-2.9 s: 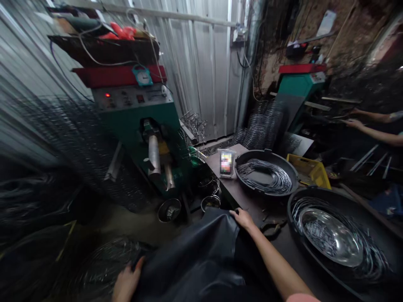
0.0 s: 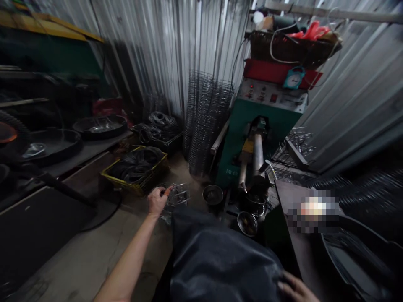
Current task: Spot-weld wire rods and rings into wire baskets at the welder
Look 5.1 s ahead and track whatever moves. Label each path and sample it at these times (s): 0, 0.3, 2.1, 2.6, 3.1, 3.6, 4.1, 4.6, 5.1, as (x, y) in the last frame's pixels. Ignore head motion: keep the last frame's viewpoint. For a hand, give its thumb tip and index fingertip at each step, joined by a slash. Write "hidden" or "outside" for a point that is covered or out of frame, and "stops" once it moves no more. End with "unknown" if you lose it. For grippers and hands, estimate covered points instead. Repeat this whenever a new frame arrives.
oval wire basket frame: (178, 195) (209, 211) hidden hidden (239, 235) (229, 204) (231, 210) (231, 207) (231, 205)
U-shaped wire handle: hidden hidden hidden hidden outside (285, 219) (259, 208) (256, 204) (255, 202)
left hand: (172, 190)/(169, 193) (183, 183)/(182, 187) unknown
right hand: (274, 260)/(268, 250) (259, 232)/(256, 208) outside (369, 276)/(361, 273) outside (305, 227)/(299, 222) (272, 209)/(269, 208) (266, 203)/(264, 203) (266, 202)/(264, 201)

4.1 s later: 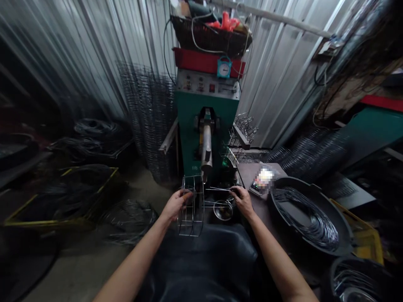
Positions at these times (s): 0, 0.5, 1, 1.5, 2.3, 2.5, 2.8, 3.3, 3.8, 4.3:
oval wire basket frame: (191, 206) (192, 202) (192, 200) (191, 203) (193, 202) (195, 200) stops
U-shaped wire handle: (220, 193) (218, 190) (217, 189) (218, 189) (223, 197) (222, 192) (216, 189) (215, 185) stops
left hand: (194, 193)/(190, 194) (195, 190)/(191, 191) (196, 188)/(192, 188) (196, 187)/(192, 188) (197, 187)/(192, 188) (197, 187)/(193, 188) (196, 187)/(192, 188) (195, 183)/(192, 185) (197, 180)/(192, 181) (197, 181)/(192, 182)
right hand: (230, 191)/(229, 191) (226, 187)/(225, 187) (226, 186)/(225, 186) (227, 187)/(225, 186) (246, 204)/(243, 202) (233, 196)/(231, 195) (220, 190)/(218, 190) (219, 186)/(217, 186) (219, 183)/(217, 183) (222, 183)/(221, 180)

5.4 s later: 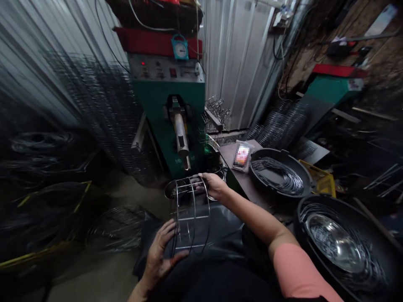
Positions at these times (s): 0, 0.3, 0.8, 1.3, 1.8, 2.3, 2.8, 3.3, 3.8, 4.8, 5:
oval wire basket frame: (190, 214) (181, 216) (168, 214) (178, 207) (176, 193) (180, 188) (182, 187) (182, 188) (181, 184) (170, 199) (183, 207)
U-shaped wire handle: (211, 187) (215, 194) (208, 195) (199, 197) (195, 180) (195, 173) (197, 171) (199, 170) (197, 167) (197, 179) (186, 184)
left hand: (182, 250)/(178, 230) (171, 239)/(166, 229) (162, 229)/(160, 223) (169, 204)/(170, 207) (173, 184)/(172, 187) (177, 176)/(176, 182) (178, 173)/(176, 180) (178, 173)/(176, 180) (176, 171)/(174, 177) (154, 194)/(154, 197) (172, 188)/(162, 171)
right hand: (196, 172)/(190, 177) (222, 174)/(220, 176) (233, 198)/(229, 197) (204, 193)/(202, 193) (196, 173)/(198, 175) (196, 167)/(199, 170) (196, 166)/(199, 167) (204, 169)/(207, 171) (199, 165)/(203, 168) (207, 180)/(208, 180) (189, 183)/(188, 181)

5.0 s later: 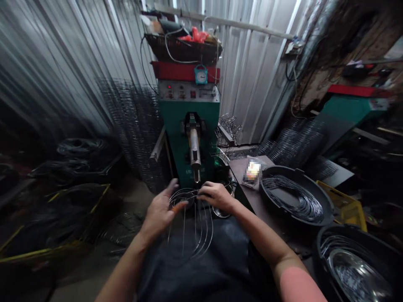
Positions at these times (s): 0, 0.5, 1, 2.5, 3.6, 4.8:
oval wire basket frame: (190, 222) (201, 270) (198, 279) (199, 265) (199, 258) (196, 270)
U-shaped wire handle: (195, 198) (204, 176) (197, 188) (198, 182) (199, 181) (200, 188)
left hand: (182, 201)/(175, 183) (188, 185)/(187, 180) (189, 192)/(188, 191) unknown
right hand: (198, 197)/(198, 196) (217, 179)/(214, 177) (209, 189)/(206, 190) (206, 183)/(204, 184) (212, 184)/(213, 191) (222, 279)/(217, 282)

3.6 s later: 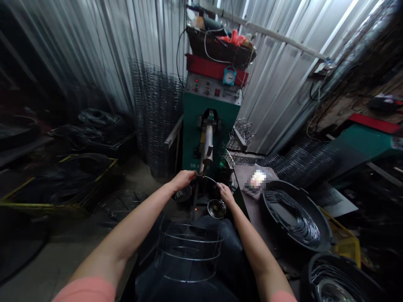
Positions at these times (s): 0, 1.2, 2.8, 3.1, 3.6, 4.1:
oval wire basket frame: (191, 250) (187, 261) (184, 230) (186, 218) (185, 221) (186, 213)
U-shaped wire handle: (205, 177) (205, 184) (209, 200) (210, 194) (210, 195) (215, 186)
left hand: (197, 178)/(199, 179) (161, 260)/(158, 250) (187, 235)/(174, 229) (189, 223)/(177, 216) (185, 230)/(176, 223) (189, 223)/(178, 216)
right hand: (217, 183)/(216, 190) (209, 276)/(203, 278) unknown

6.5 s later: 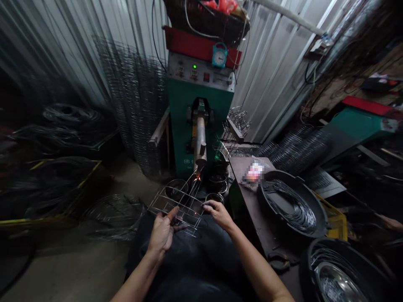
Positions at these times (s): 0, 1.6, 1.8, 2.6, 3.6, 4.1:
oval wire basket frame: (177, 210) (184, 229) (181, 227) (175, 228) (180, 222) (177, 214)
U-shaped wire handle: (193, 182) (214, 196) (207, 194) (197, 189) (203, 188) (199, 183)
small wire piece: hidden hidden hidden hidden (207, 186) (202, 178)
left hand: (179, 209)/(172, 210) (173, 232)/(170, 228) (168, 231)/(165, 228) (156, 230)/(156, 230) (165, 223)/(164, 222) (162, 212)/(162, 213)
right hand: (203, 206)/(201, 208) (332, 292)/(332, 299) (334, 291)/(336, 301) (232, 235)/(231, 238) (209, 186)/(209, 193) (204, 178)/(203, 184)

